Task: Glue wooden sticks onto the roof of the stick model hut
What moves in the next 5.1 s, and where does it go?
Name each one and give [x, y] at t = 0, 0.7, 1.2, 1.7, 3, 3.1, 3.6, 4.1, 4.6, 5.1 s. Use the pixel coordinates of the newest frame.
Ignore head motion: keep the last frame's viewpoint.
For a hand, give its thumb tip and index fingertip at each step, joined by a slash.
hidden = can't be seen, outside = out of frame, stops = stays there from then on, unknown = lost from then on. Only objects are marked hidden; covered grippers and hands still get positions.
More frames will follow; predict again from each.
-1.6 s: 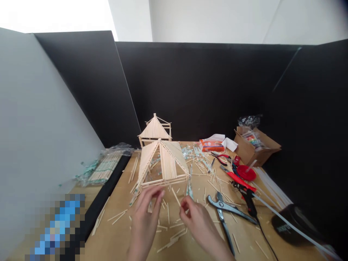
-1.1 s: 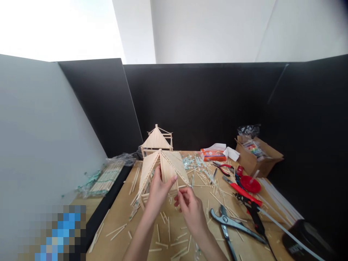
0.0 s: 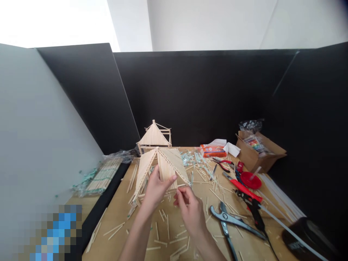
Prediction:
pen: [214, 170] [214, 170] [214, 170] [214, 170] hidden hidden [223, 188] [196, 219] [194, 217] [194, 216]
right hand: [179, 192]/[177, 195] [179, 196]/[177, 194] [193, 218]/[192, 225] [238, 225]/[230, 215] [215, 171]/[216, 166] [217, 169]/[219, 164] [206, 183]/[206, 192] [181, 195]/[181, 197] stops

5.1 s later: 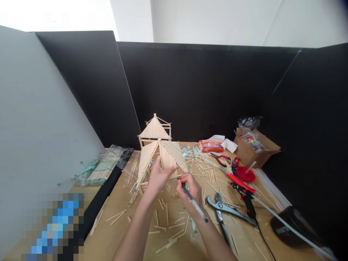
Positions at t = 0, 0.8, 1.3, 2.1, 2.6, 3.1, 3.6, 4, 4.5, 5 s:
short wooden stick: [177, 175] [177, 175] [177, 173] [177, 174] [176, 174] [176, 175] [177, 178] [186, 184] [204, 189] [191, 187]
pen: [194, 202] [193, 201] [193, 200] [193, 201] [192, 201] [187, 203] [191, 201] [210, 207] [222, 189] [205, 185]
left hand: [178, 164]/[170, 155] [178, 164]/[170, 154] [178, 164]/[170, 156] [178, 165]/[170, 156] [178, 164]/[170, 155] [177, 166]/[170, 157] [177, 164]/[170, 155] [176, 189]/[175, 172] [192, 195]/[197, 195] [181, 194]/[187, 188]
right hand: [181, 183]/[180, 184] [181, 182]/[180, 184] [181, 182]/[180, 183] [181, 182]/[181, 184] [181, 181]/[180, 184] [180, 182]/[181, 183] [176, 186]/[178, 184] [197, 192]/[192, 191] [227, 193]/[228, 190] [225, 234]/[234, 208]

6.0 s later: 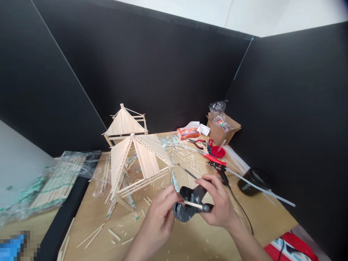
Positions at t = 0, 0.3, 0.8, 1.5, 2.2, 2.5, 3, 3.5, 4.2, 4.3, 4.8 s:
short wooden stick: [192, 204] [193, 206] [191, 203] [191, 200] [191, 200] [193, 200] [189, 185] [178, 186] [171, 176] [172, 178] [177, 180]
metal cutters with black handles: [193, 204] [192, 205] [193, 201] [200, 192] [197, 189] [200, 191] [201, 182] [199, 182] [202, 181] stops
left hand: [174, 204]/[182, 212] [175, 204]/[181, 213] [178, 201]/[181, 213] [195, 188]/[192, 194] [190, 185]/[192, 188] [193, 188]/[194, 193] [194, 185]/[193, 187] [169, 187]/[176, 186] [168, 182]/[161, 166] [171, 184]/[163, 168] [177, 188]/[172, 168]
right hand: [202, 201]/[197, 182] [203, 201]/[197, 184] [203, 198]/[200, 185] [206, 197]/[205, 199] [200, 196]/[202, 194] [202, 197]/[206, 197] [206, 190]/[208, 188] [194, 188]/[202, 177] [179, 183]/[178, 187] [179, 183]/[178, 188] [184, 187]/[180, 192]

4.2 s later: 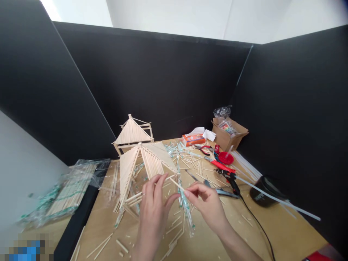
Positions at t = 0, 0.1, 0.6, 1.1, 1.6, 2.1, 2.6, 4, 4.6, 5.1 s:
short wooden stick: [178, 185] [179, 186] [184, 189] [178, 196] [165, 192] [165, 196] [166, 196] [174, 202] [177, 205] [177, 205]
black hot glue gun: [228, 176] [228, 176] [228, 176] [228, 176] [233, 183] [211, 203] [212, 203] [213, 193] stops
left hand: [175, 191]/[167, 174] [178, 193]/[170, 176] [184, 198]/[179, 176] [184, 213]/[173, 180] [169, 210]/[161, 176] [172, 215]/[160, 179] [174, 214]/[161, 179] [182, 223]/[168, 183] [183, 225]/[172, 185] [183, 223]/[172, 185]
right hand: [186, 192]/[185, 196] [186, 192]/[185, 197] [191, 196]/[188, 201] [229, 183]/[231, 180] [228, 193]/[220, 196] [220, 218]/[210, 229] [220, 217]/[214, 233] [218, 205]/[214, 217] [217, 200]/[212, 209] [219, 202]/[217, 215]

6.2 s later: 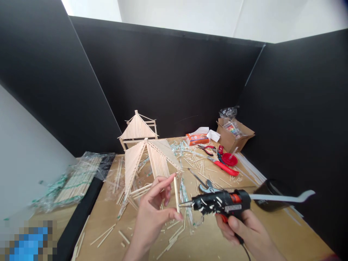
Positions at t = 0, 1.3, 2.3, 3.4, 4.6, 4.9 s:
short wooden stick: [177, 194] [175, 186] [172, 180] [170, 169] stops
black hot glue gun: [221, 202] [234, 177] stops
left hand: [183, 216]/[171, 176] [178, 194]/[167, 170] [170, 188]/[170, 171] [161, 183]/[151, 163] [160, 182]/[153, 162] [165, 179]/[153, 162]
right hand: [230, 217]/[228, 235] [233, 180]/[235, 180] [178, 182]/[177, 184] [172, 167]/[170, 171] stops

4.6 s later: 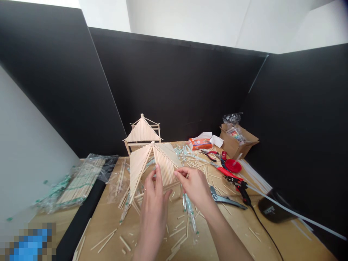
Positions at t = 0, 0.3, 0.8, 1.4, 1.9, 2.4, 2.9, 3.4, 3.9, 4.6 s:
short wooden stick: hidden hidden hidden hidden hidden hidden hidden hidden [200, 217] [181, 182]
left hand: [165, 186]/[159, 166] [170, 183]/[159, 165] [170, 182]/[158, 165] [170, 181]/[158, 165] [170, 181]/[158, 165] [172, 181]/[158, 164] [196, 209]/[201, 207] [192, 235]/[195, 233] [205, 221]/[204, 225] [168, 184]/[155, 173]
right hand: [177, 172]/[174, 176] [177, 172]/[173, 175] [177, 173]/[174, 176] [176, 173]/[174, 176] [177, 174]/[174, 178] [208, 177]/[201, 175] [223, 195]/[218, 194] [210, 175]/[207, 176] [208, 219]/[203, 227] [187, 192]/[184, 196]

